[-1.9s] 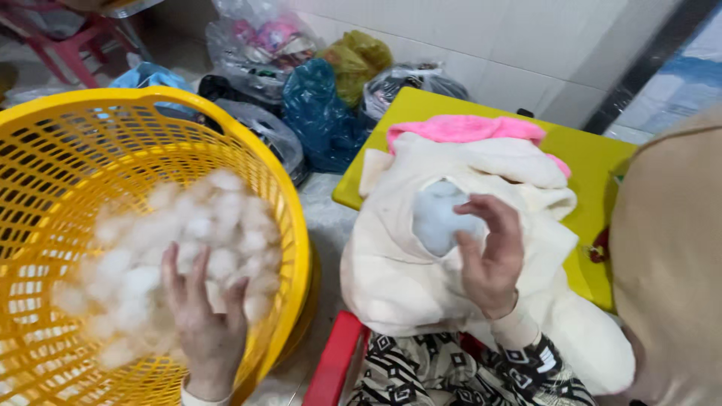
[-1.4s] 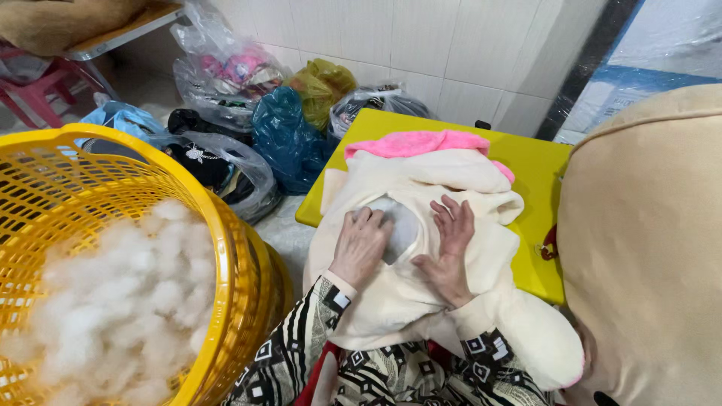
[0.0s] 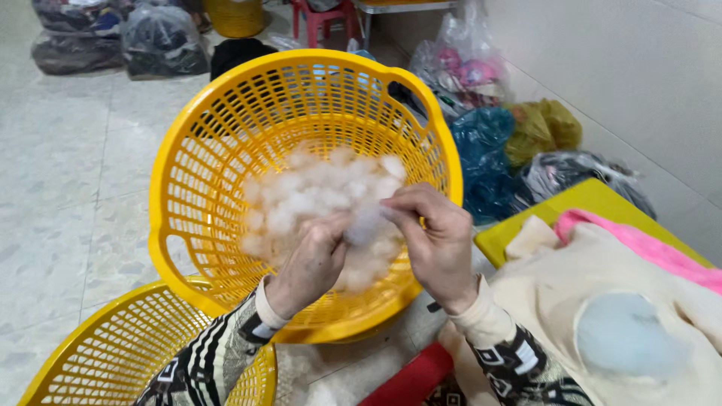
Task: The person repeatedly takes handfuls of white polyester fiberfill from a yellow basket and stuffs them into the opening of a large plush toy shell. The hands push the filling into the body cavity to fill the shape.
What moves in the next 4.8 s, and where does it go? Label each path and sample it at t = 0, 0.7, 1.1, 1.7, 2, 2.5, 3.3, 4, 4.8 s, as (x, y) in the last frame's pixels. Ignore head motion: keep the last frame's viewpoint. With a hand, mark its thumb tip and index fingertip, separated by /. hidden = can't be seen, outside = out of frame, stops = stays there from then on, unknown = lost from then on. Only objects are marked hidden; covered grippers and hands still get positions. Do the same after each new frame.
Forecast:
cream and pink plush toy shell: (604, 321) (604, 321) (604, 321) (604, 321) (604, 321) (604, 321) (608, 331) (635, 342) (615, 335)
small white fiberfill clump: (365, 223) (314, 233) (361, 233) (405, 211) hidden hidden hidden hidden hidden
white fiberfill clump: hidden hidden hidden hidden hidden hidden (595, 295) (652, 320) (542, 208)
left hand: (341, 239)/(358, 227) (310, 232)/(323, 221) (269, 174)/(260, 136) (300, 225)/(304, 219) (317, 256)/(319, 194) (378, 269)/(379, 213) (580, 359)/(580, 253) (607, 322)/(644, 303) (533, 216)/(524, 182)
right hand: (399, 212)/(397, 207) (336, 232)/(328, 228) (362, 232)/(361, 238) (409, 208)/(406, 200) (363, 256)/(367, 210) (477, 289)/(494, 257) (605, 314)/(601, 306) (625, 355)/(710, 323) (602, 327)/(646, 280)

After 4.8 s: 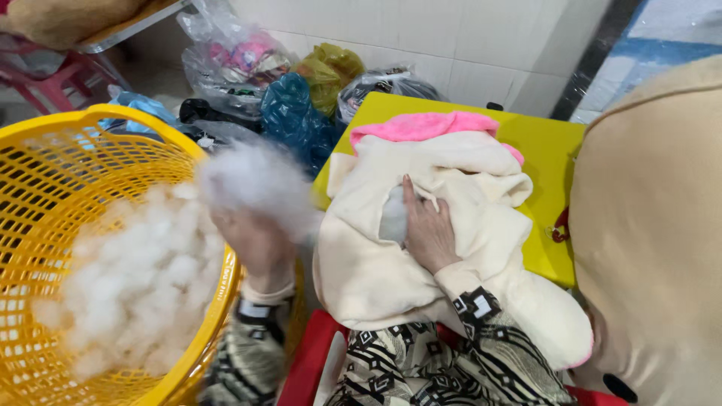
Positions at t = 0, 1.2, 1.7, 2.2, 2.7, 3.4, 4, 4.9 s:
cream and pink plush toy shell: (426, 226) (391, 205) stops
white fiberfill clump: (257, 186) (170, 261) (168, 267) (174, 256) (179, 282) (180, 262) (174, 284) (193, 277)
left hand: (248, 200)/(231, 172) (149, 272)/(150, 255) outside (180, 264)/(162, 240) (221, 275)/(223, 266) (154, 268)/(161, 248) (32, 305)/(27, 296) (190, 298)/(178, 286)
right hand: (414, 227)/(413, 176) (165, 281)/(161, 258) (192, 274)/(189, 259) (187, 250)/(188, 232) (175, 219)/(159, 191) (181, 277)/(172, 244) (207, 273)/(198, 273) (215, 231)/(206, 232)

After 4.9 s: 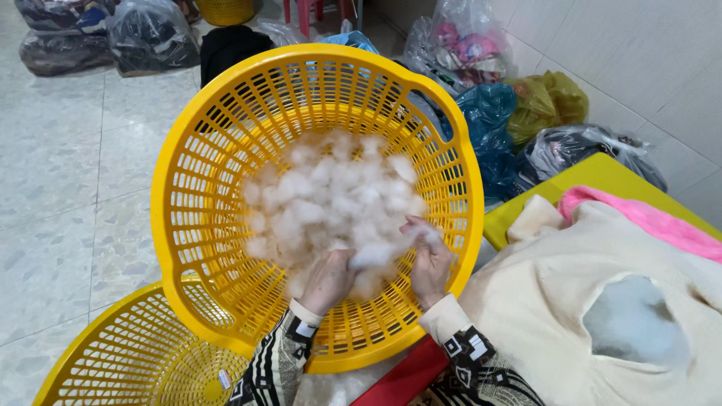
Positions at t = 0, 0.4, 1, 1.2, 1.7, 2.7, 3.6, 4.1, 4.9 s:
white fiberfill clump: (375, 255) (325, 228) (365, 260) (381, 260) (363, 254) (330, 261) (363, 250) (365, 270) (240, 233)
left hand: (357, 268)/(354, 251) (331, 234)/(327, 224) (347, 238)/(349, 232) (267, 227)/(267, 224) (347, 242)/(311, 200) (320, 247)/(330, 231) (306, 218)/(287, 185) (370, 270)/(368, 267) (248, 228)/(254, 212)
right hand: (423, 230)/(409, 223) (379, 265)/(383, 213) (379, 257)/(379, 246) (385, 250)/(387, 242) (374, 258)/(377, 250) (353, 236)/(368, 193) (363, 254)/(367, 245) (460, 223)/(446, 224) (359, 268)/(365, 269)

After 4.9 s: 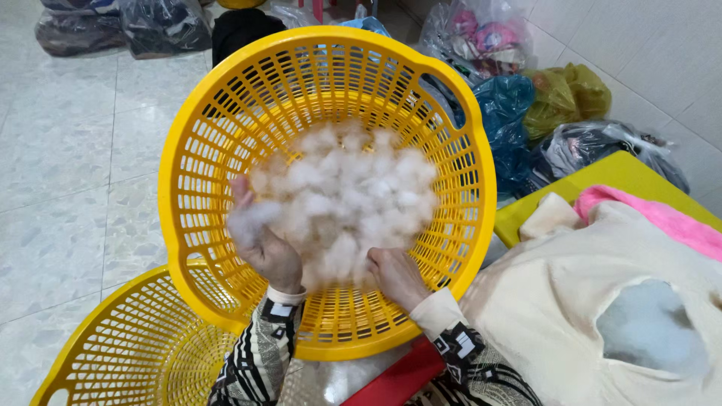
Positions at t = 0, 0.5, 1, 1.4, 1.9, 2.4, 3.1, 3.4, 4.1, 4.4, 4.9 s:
cream and pink plush toy shell: (618, 309) (618, 309) (618, 309) (618, 309) (618, 309) (618, 309) (701, 381) (712, 376) (677, 365) (658, 350) (661, 353)
white fiberfill clump: (254, 221) (280, 241) hidden hidden hidden hidden hidden hidden hidden hidden hidden
large white fiberfill clump: hidden hidden hidden hidden hidden (699, 345) (667, 353) (692, 360) (664, 339) (638, 325) (471, 203)
left hand: (262, 216)/(269, 200) (300, 249)/(249, 222) (317, 214)/(283, 168) (311, 210)/(278, 168) (370, 241)/(356, 199) (529, 327)/(544, 299) outside/(675, 312) outside/(670, 298) (623, 337)/(638, 333) (647, 347)/(630, 339) (467, 195)/(473, 196)
right hand: (369, 263)/(375, 264) (366, 274)/(361, 268) (364, 266)/(364, 259) (380, 241)/(384, 231) (471, 376)/(466, 346) (716, 387)/outside (696, 380)/(686, 383) outside (625, 348)/(674, 309) (613, 331)/(642, 297) (637, 355)/(713, 299)

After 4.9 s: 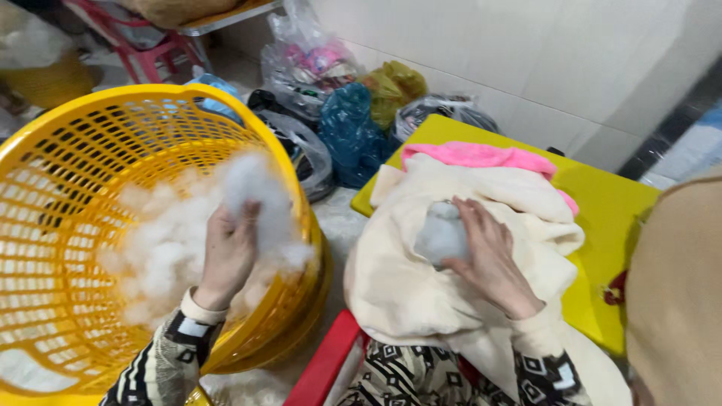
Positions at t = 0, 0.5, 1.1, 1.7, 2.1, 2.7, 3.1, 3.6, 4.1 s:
cream and pink plush toy shell: (465, 248) (456, 232) stops
large white fiberfill clump: (259, 203) (137, 282) (187, 339) (172, 337) (193, 303) (248, 294) (225, 301) (246, 332) (213, 313)
left hand: (250, 199)/(266, 196) (150, 282)/(147, 265) (184, 351)/(192, 320) (165, 329)/(168, 307) (190, 316)/(174, 301) (111, 260)/(80, 222) (235, 293)/(233, 277) (240, 314)/(247, 309) (189, 326)/(196, 303)
right hand: (444, 258)/(459, 194) (207, 279)/(208, 247) (187, 273)/(166, 267) (194, 304)/(186, 262) (200, 316)/(194, 290) (239, 286)/(234, 279) (225, 280)/(214, 278) (170, 213)/(163, 189) (217, 323)/(207, 305)

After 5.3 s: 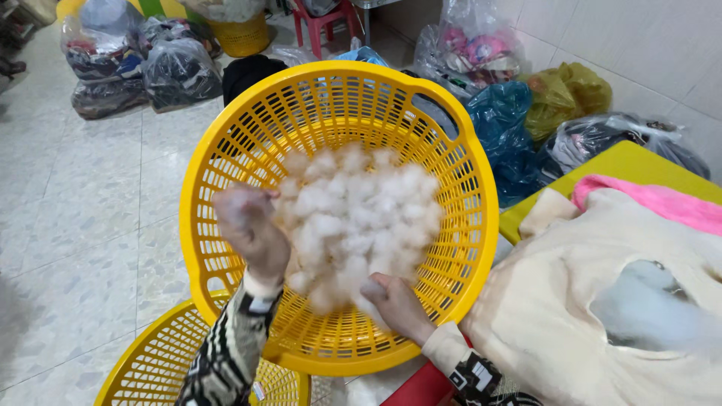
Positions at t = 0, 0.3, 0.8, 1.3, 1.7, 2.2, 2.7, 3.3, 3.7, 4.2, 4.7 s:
large white fiberfill clump: (373, 300) (378, 302) (381, 270) (385, 283) (386, 289) (367, 307) (352, 303) (341, 271) (335, 278) (392, 265) (381, 287)
left hand: (245, 200)/(256, 201) (349, 219)/(330, 172) (393, 291)/(362, 244) (385, 291)/(390, 284) (384, 299)/(385, 298) (370, 304)/(368, 293) (359, 304)/(345, 285) (332, 291)/(323, 265) (284, 282)/(282, 276) (382, 270)/(380, 249) (339, 176)/(338, 171)
right hand: (365, 290)/(371, 296) (369, 294)/(371, 285) (387, 268)/(380, 251) (393, 266)/(378, 254) (400, 265)/(385, 262) (414, 258)/(414, 230) (379, 196)/(355, 151) (347, 284)/(346, 277) (358, 284)/(360, 279) (390, 277)/(393, 273) (386, 281)/(392, 282)

